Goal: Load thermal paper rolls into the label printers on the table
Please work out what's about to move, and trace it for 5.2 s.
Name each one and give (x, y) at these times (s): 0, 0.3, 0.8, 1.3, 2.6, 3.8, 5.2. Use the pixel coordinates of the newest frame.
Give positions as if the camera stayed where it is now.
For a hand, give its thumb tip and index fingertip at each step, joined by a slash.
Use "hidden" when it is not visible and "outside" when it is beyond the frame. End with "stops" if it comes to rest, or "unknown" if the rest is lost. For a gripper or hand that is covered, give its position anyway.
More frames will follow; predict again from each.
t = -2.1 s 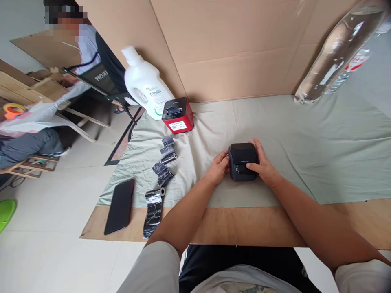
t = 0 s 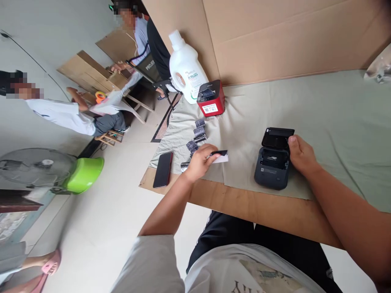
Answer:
black portable label printer: (273, 164) (273, 163) (273, 163) (273, 163) (272, 167) (263, 152) outside
black and white paper roll with short tail: (219, 156) (204, 168) stops
black paper roll with long tail: (186, 166) (188, 167) (187, 166) (251, 188) (269, 176) hidden hidden
left hand: (222, 153)/(219, 156) (188, 164)/(192, 160) (186, 171)/(189, 161) (255, 194)/(263, 184) (269, 154)/(264, 149) (259, 143)/(255, 139) (271, 169)/(270, 168)
right hand: (291, 136)/(291, 148) (291, 136)/(291, 147) (292, 136)/(290, 147) (292, 136)/(286, 147) (281, 141)/(285, 155) (278, 147)/(267, 139) (343, 117)/(356, 112)

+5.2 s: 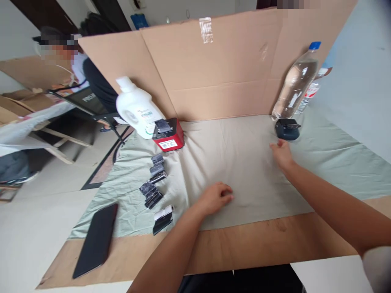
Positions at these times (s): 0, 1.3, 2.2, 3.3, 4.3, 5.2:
red and black label printer: (169, 135) (234, 176) (239, 185) (238, 187) (244, 185) (243, 188)
black paper roll with white stripe: hidden hidden hidden hidden (251, 188) (140, 217)
left hand: (233, 199)/(232, 198) (241, 194)/(214, 162) (217, 192)/(211, 178) (224, 196)/(218, 170) (240, 183)/(238, 180) (142, 204)/(138, 196)
right hand: (269, 145)/(275, 141) (244, 193)/(254, 160) (252, 226)/(241, 184) (243, 210)/(241, 202) (255, 228)/(249, 200) (254, 216)/(248, 188)

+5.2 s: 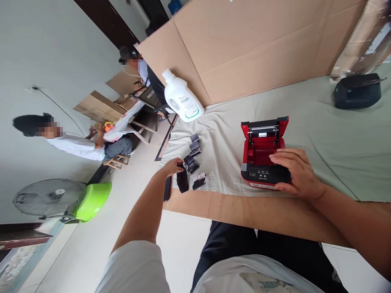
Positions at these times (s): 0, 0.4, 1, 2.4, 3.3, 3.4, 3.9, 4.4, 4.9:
red and black label printer: (265, 159) (264, 159) (264, 158) (263, 157) (264, 160) (264, 160) (265, 160) (266, 162) (206, 118)
dark printed paper roll: (195, 147) (195, 147) (203, 143) (261, 158) hidden hidden hidden hidden hidden
left hand: (185, 169)/(183, 163) (198, 167)/(196, 163) (205, 148)/(203, 140) (266, 156)/(268, 155) (245, 171)/(250, 158) (245, 172)/(250, 159) (245, 172)/(245, 158) (249, 170)/(249, 149) (193, 114)/(199, 114)
right hand: (274, 186)/(270, 159) (275, 186)/(270, 159) (277, 185)/(270, 159) (269, 183)/(267, 171) (263, 187)/(272, 155) (263, 183)/(271, 153) (269, 188)/(270, 159) (288, 150)/(280, 147) (268, 166)/(265, 161)

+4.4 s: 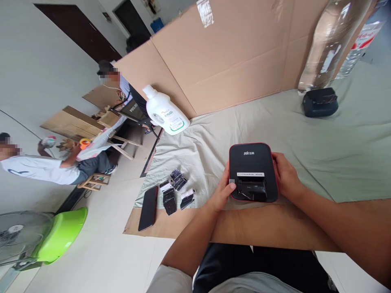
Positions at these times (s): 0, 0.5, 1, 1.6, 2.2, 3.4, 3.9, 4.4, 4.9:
black portable label printer: (320, 103) (320, 103) (320, 103) (320, 103) (304, 103) (243, 162) (244, 162) (248, 168) (247, 171)
red and black label printer: (252, 172) (191, 131) (186, 132) (181, 133) stops
left hand: (235, 184)/(234, 161) (178, 129)/(184, 128) unknown
right hand: (270, 159)/(264, 156) (255, 176)/(252, 171) (253, 178)/(250, 175) (274, 138)/(276, 134) (295, 113)/(316, 100) (243, 159)/(248, 144) (243, 163)/(249, 145) (255, 147)/(259, 155) (252, 150)/(258, 157)

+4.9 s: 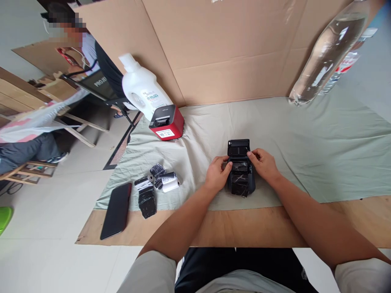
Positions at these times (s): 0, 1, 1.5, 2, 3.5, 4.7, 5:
black and white paper roll with short tail: (170, 183) (170, 183) (170, 183) (170, 183) (175, 180) (244, 165) (245, 164)
black paper roll with long tail: (240, 167) (236, 169) (237, 171) (239, 171) (166, 203) stops
left hand: (232, 162)/(231, 159) (236, 169)/(238, 163) (238, 172)/(240, 164) (237, 173)/(237, 168) (178, 179)/(182, 172) (242, 167)/(246, 163) (236, 165)/(243, 164)
right hand: (248, 151)/(251, 158) (237, 169)/(244, 168) (238, 170)/(245, 168) (239, 173)/(245, 170) (245, 157)/(247, 156) (245, 167)/(243, 161) (247, 168)/(245, 159)

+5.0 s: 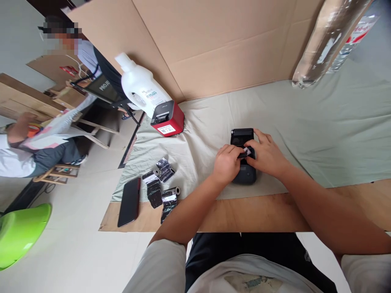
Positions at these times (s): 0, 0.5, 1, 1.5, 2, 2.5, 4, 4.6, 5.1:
black portable label printer: (244, 162) (244, 162) (243, 161) (243, 162) (243, 161) (243, 164) (231, 153) (299, 97) (309, 95)
left hand: (236, 155)/(243, 154) (234, 158)/(241, 156) (231, 158)/(242, 155) (233, 159)/(244, 156) (243, 169)/(245, 166) (244, 164)/(237, 165) (225, 143)/(220, 139) (238, 153)/(236, 152) (238, 155)/(238, 154)
right hand: (247, 157)/(244, 149) (245, 157)/(246, 150) (246, 155)/(248, 154) (249, 158)/(246, 152) (249, 139)/(245, 137) (243, 156)/(244, 147) (237, 157)/(233, 150) (303, 94)/(299, 99) (307, 101)/(316, 99)

